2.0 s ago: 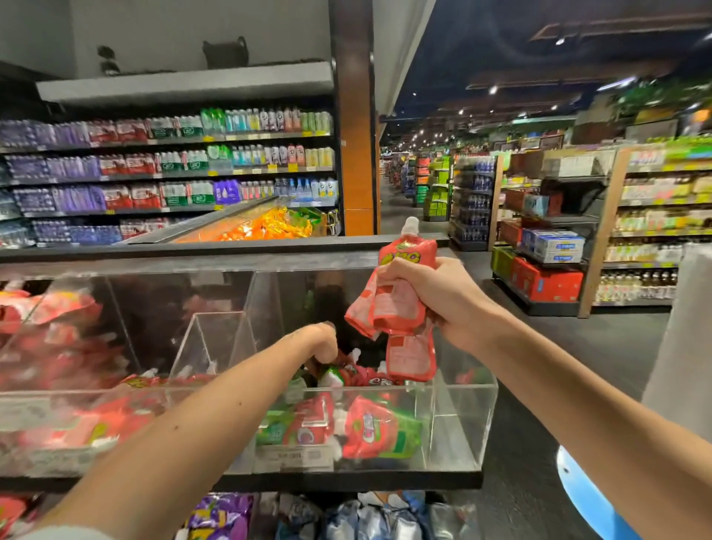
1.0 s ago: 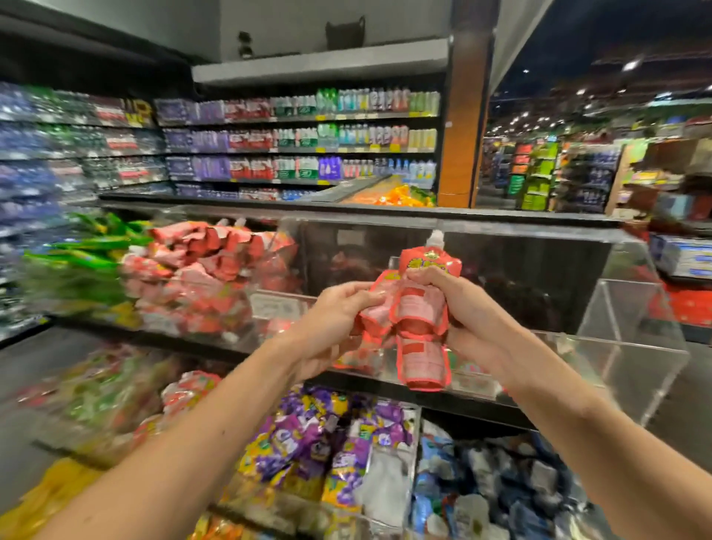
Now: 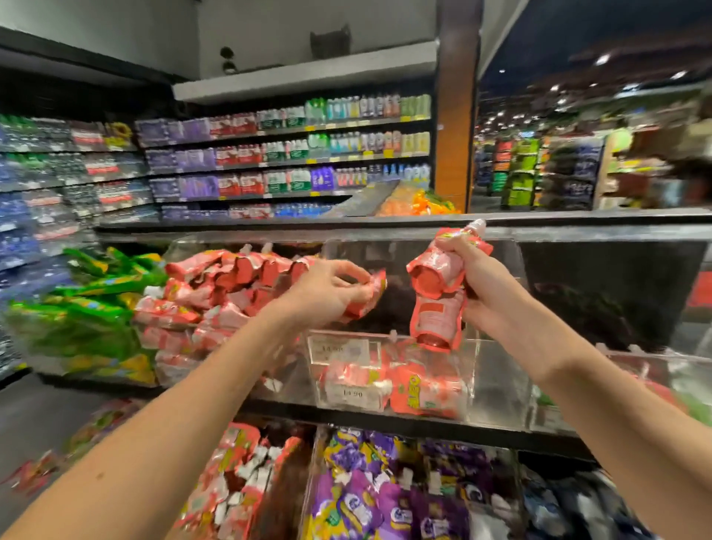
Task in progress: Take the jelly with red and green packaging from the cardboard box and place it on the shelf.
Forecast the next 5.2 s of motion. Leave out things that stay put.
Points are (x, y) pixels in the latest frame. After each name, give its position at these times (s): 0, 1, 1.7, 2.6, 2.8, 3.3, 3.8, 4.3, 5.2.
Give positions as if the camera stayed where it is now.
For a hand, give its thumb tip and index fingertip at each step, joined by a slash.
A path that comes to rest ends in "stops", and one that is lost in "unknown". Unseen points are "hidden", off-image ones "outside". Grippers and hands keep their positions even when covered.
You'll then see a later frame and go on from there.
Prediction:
red jelly pouch: (437, 317) (409, 297) (376, 296) (380, 329) (379, 335) hidden hidden hidden hidden
red jelly pouch: (444, 262) (416, 241) (430, 256) (413, 333) (416, 339) hidden hidden hidden hidden
left hand: (374, 292)/(373, 284) (384, 281)/(400, 290) (377, 308)/(373, 307) (389, 327)/(379, 305) (393, 323)/(376, 307) (370, 300)/(371, 282) outside unknown
right hand: (430, 243)/(430, 248) (400, 224)/(402, 230) (407, 248)/(419, 246) (405, 326)/(416, 331) (400, 328)/(417, 336) (387, 323)/(395, 298) outside unknown

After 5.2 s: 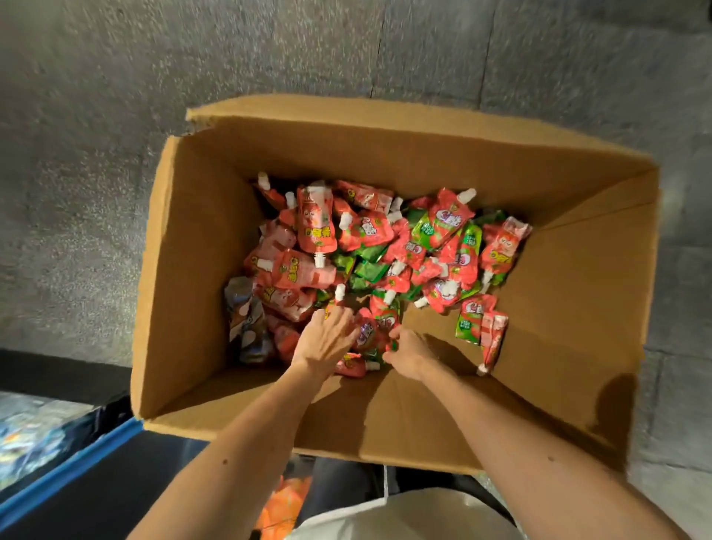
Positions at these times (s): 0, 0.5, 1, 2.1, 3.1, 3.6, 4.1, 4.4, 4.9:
red jelly pouch: (335, 312) (330, 315) (328, 313) outside hidden hidden hidden hidden hidden
red and green jelly pouch: hidden hidden (376, 322) outside hidden hidden hidden hidden hidden
red and green jelly pouch: hidden hidden (391, 338) outside hidden hidden hidden hidden hidden
left hand: (336, 349)/(357, 323) (347, 350)/(347, 338) (336, 358)/(336, 349) unknown
right hand: (385, 354)/(392, 334) (371, 340)/(399, 318) (370, 339)/(386, 325) unknown

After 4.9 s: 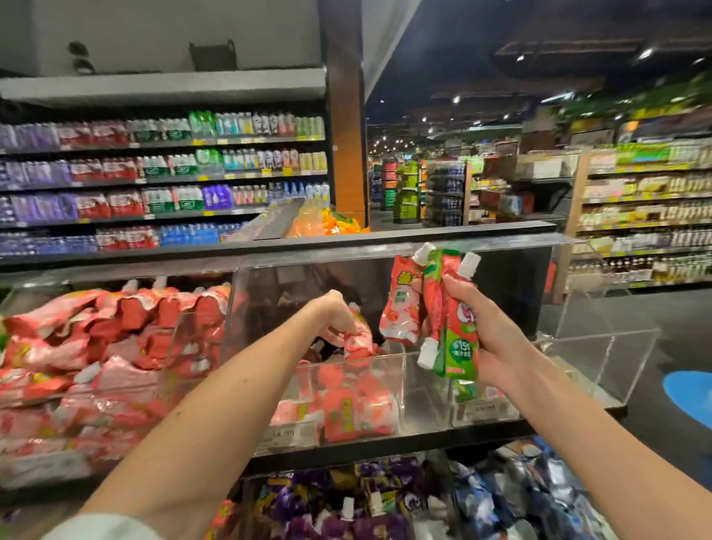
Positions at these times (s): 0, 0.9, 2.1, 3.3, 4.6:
red jelly pouch: (404, 296) (357, 303) hidden hidden hidden
red and green jelly pouch: (436, 298) (380, 298) (347, 319) (489, 300) hidden
red and green jelly pouch: (461, 323) (404, 316) (382, 332) (589, 300) (539, 294)
left hand: (363, 333)/(351, 324) (366, 309)/(348, 294) (281, 329)/(280, 322) (477, 315)/(445, 284) (463, 334)/(464, 325)
right hand: (448, 290)/(407, 291) (378, 277)/(358, 292) (351, 302)/(349, 312) (556, 267)/(554, 284) (530, 276)/(516, 281)

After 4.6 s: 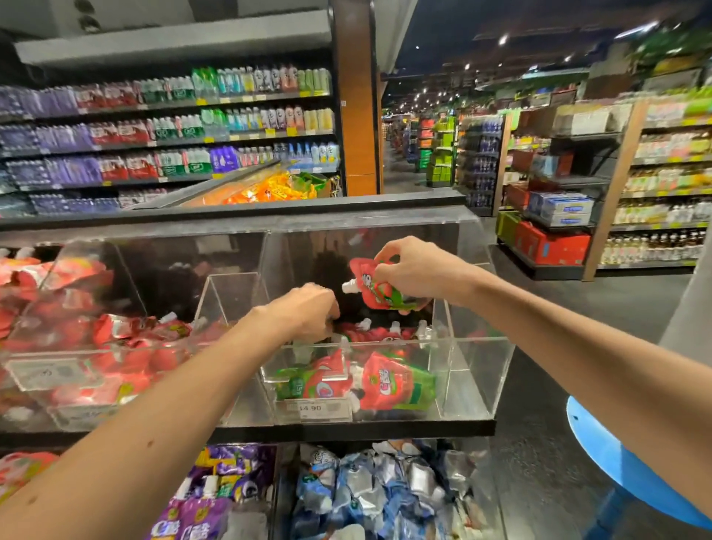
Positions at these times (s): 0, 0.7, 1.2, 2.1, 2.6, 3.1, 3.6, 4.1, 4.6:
red and green jelly pouch: (388, 285) (348, 312) (353, 321) hidden hidden hidden hidden hidden hidden
left hand: (323, 323)/(339, 312) (338, 292)/(345, 310) (342, 315)/(333, 302) outside outside outside outside outside outside
right hand: (371, 263)/(369, 268) (335, 321)/(354, 298) (350, 324)/(350, 310) outside outside outside outside outside outside

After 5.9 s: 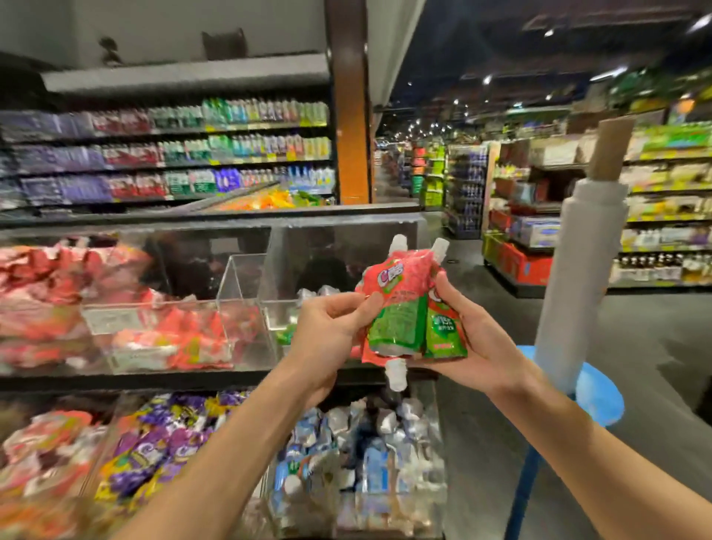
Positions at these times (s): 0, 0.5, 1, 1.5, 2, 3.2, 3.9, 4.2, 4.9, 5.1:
red and green jelly pouch: (399, 303) (358, 248) (353, 272) (364, 308) hidden hidden hidden hidden hidden hidden
red and green jelly pouch: (442, 312) (424, 251) (419, 245) (418, 247) (405, 240) (376, 298) hidden hidden hidden hidden
red jelly pouch: (378, 345) (396, 269) (397, 264) (395, 267) (382, 272) (412, 256) (236, 302) (113, 345) (162, 275) (176, 292)
left hand: (382, 296)/(390, 313) (345, 231)/(348, 244) (363, 265)/(350, 266) (381, 305)/(357, 304) (399, 240)/(400, 217) (393, 292)/(394, 294) (228, 316)/(234, 293) (104, 327)/(119, 346) (162, 278)/(168, 271) (176, 292)/(175, 291)
right hand: (428, 275)/(379, 289) (415, 229)/(390, 245) (407, 223)/(393, 240) (404, 225)/(395, 242) (395, 213)/(384, 234) (416, 217)/(407, 234) (234, 272)/(219, 294) (116, 360)/(132, 357) (152, 263)/(167, 275) (175, 281)/(174, 288)

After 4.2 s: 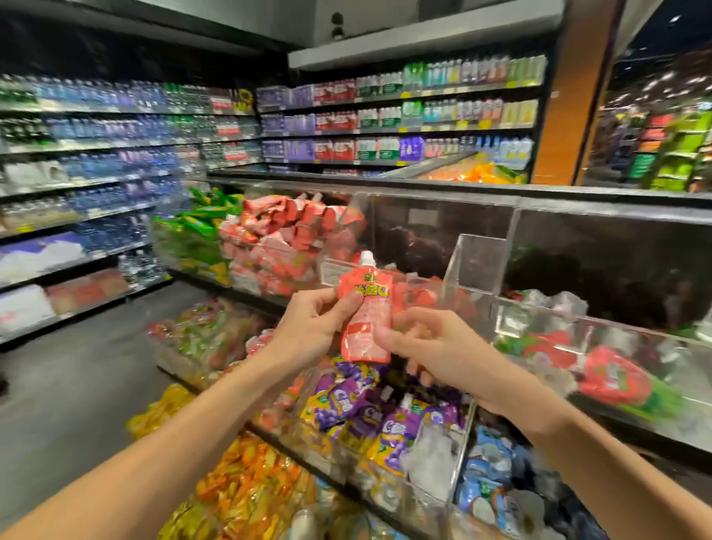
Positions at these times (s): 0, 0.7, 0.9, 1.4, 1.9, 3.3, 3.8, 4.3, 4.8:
red jelly pouch: (366, 313) (386, 242) (389, 261) (381, 265) hidden hidden hidden hidden hidden
left hand: (361, 293)/(366, 314) (385, 245)/(390, 239) (387, 260)/(386, 259) (385, 252)/(391, 242) outside/(644, 534) unknown
right hand: (372, 332)/(381, 331) (381, 229)/(391, 244) (390, 250)/(390, 256) (394, 242)/(398, 253) outside unknown

